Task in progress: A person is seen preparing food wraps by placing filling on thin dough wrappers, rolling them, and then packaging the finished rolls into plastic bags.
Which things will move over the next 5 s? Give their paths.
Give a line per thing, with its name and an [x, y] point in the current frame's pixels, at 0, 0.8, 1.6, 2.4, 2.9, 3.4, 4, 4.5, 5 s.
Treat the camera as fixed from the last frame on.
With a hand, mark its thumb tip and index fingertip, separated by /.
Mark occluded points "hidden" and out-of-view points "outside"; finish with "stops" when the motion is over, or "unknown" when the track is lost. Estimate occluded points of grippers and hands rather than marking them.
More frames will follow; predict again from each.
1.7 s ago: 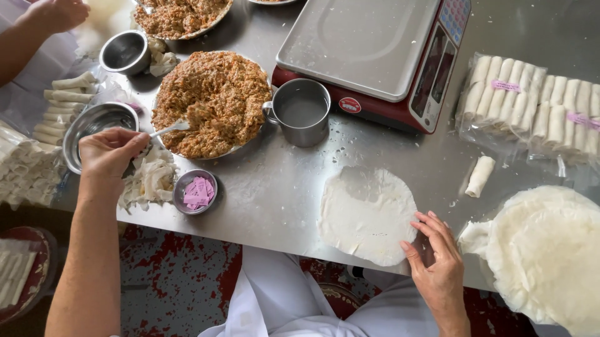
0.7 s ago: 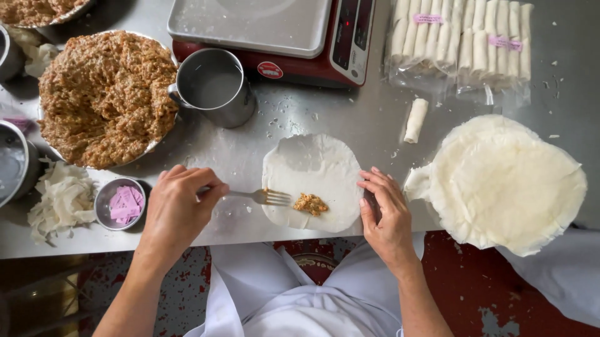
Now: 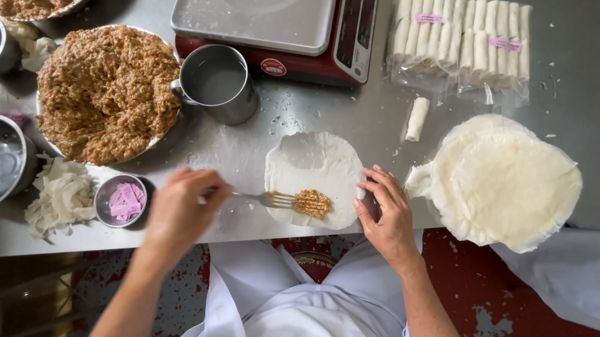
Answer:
metal fork: [251, 197] [91, 152] stops
thin dough wrapper: [315, 180] [316, 173] [315, 162] [317, 158] [315, 156] [319, 154] [317, 155] [314, 154] [314, 148]
left hand: [227, 192]/[225, 194] [263, 223]/[262, 179] [295, 180]/[297, 179] [317, 186]/[311, 157] [293, 175]/[310, 159] [291, 159]/[314, 147] [300, 164]/[313, 157] [309, 173]/[310, 172] [301, 167]/[311, 160]
right hand: [354, 198]/[358, 186] [342, 204]/[342, 206] [328, 183]/[328, 180] [322, 176]/[327, 171] [315, 178]/[311, 176] [316, 183]/[302, 173] [315, 181]/[304, 172] [313, 177]/[313, 170] [321, 167]/[316, 157]

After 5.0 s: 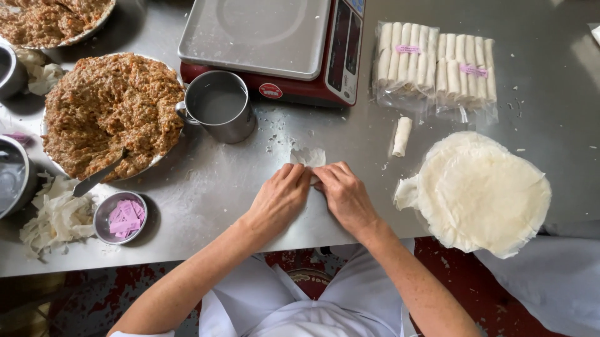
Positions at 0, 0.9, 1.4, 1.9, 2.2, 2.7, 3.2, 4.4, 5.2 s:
thin dough wrapper: [309, 165] [316, 161] [315, 155] [315, 144] [311, 164] [306, 177] [360, 142] [394, 133] [394, 133]
thin dough wrapper: hidden hidden hidden hidden hidden hidden hidden [481, 189] [460, 186]
left hand: [297, 183]/[307, 176] [300, 171]/[308, 165] [301, 157]/[308, 153] [303, 151]/[311, 134] [307, 165]/[313, 151] [292, 177]/[292, 180] [359, 149]/[351, 145] [471, 230]/[476, 231] [453, 158]/[453, 126]
right hand: [317, 183]/[312, 173] [319, 170]/[320, 166] [321, 151]/[319, 152] [314, 153]/[316, 141] [318, 165]/[315, 155] [366, 146]/[364, 141] [396, 137]/[402, 134] [523, 242]/[538, 237] [529, 279]/[513, 256]

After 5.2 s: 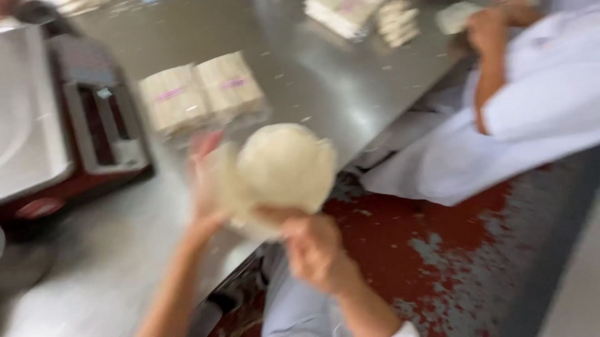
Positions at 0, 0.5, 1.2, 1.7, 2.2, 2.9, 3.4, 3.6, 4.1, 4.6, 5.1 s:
thin dough wrapper: [236, 187] [142, 240] [165, 269] [138, 265] [134, 267] [144, 277] [132, 281] [126, 283] [141, 278] [155, 274] [155, 281]
right hand: [283, 237]/[270, 225] [173, 269]/[179, 240] [195, 250]/[194, 234] [196, 245]/[191, 242] [187, 243]/[187, 247] [195, 237]/[188, 237] [191, 264]/[181, 264] [187, 267]/[183, 265] [195, 256]/[195, 254] [197, 254]/[191, 246] [181, 256]/[173, 258]

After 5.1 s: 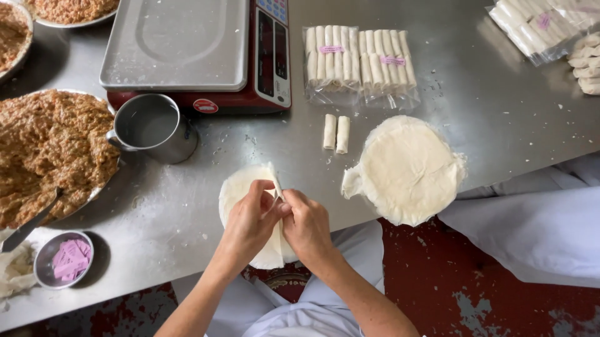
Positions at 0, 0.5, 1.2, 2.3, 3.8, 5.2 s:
thin dough wrapper: [258, 213] [271, 225] [244, 199] [253, 193] [253, 203] [250, 191]
thin bunch of dough wrappers: hidden hidden [344, 199] [410, 167] stops
left hand: [288, 207]/[275, 192] [253, 197]/[254, 196] [200, 176]/[203, 195] [218, 228]/[233, 220] [245, 203]/[240, 162] [31, 238]/[30, 213]
right hand: [285, 204]/[279, 202] [303, 206]/[298, 204] [391, 175]/[381, 182] [295, 216]/[282, 218] [287, 236]/[270, 230] [273, 215]/[270, 191]

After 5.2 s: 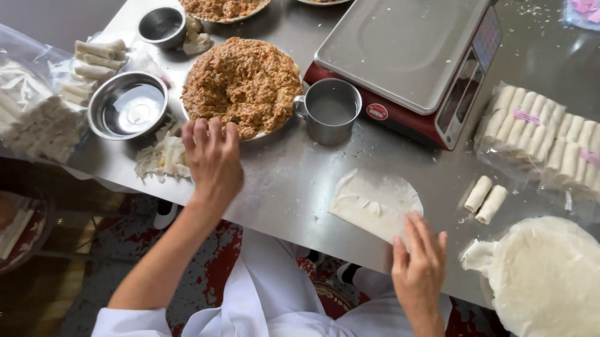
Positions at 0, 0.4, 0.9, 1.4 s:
left hand: [218, 149]/[228, 131] [186, 108]/[182, 86] [201, 94]/[209, 105] [197, 95]/[197, 100]
right hand: [393, 241]/[402, 218] [405, 236]/[412, 221] stops

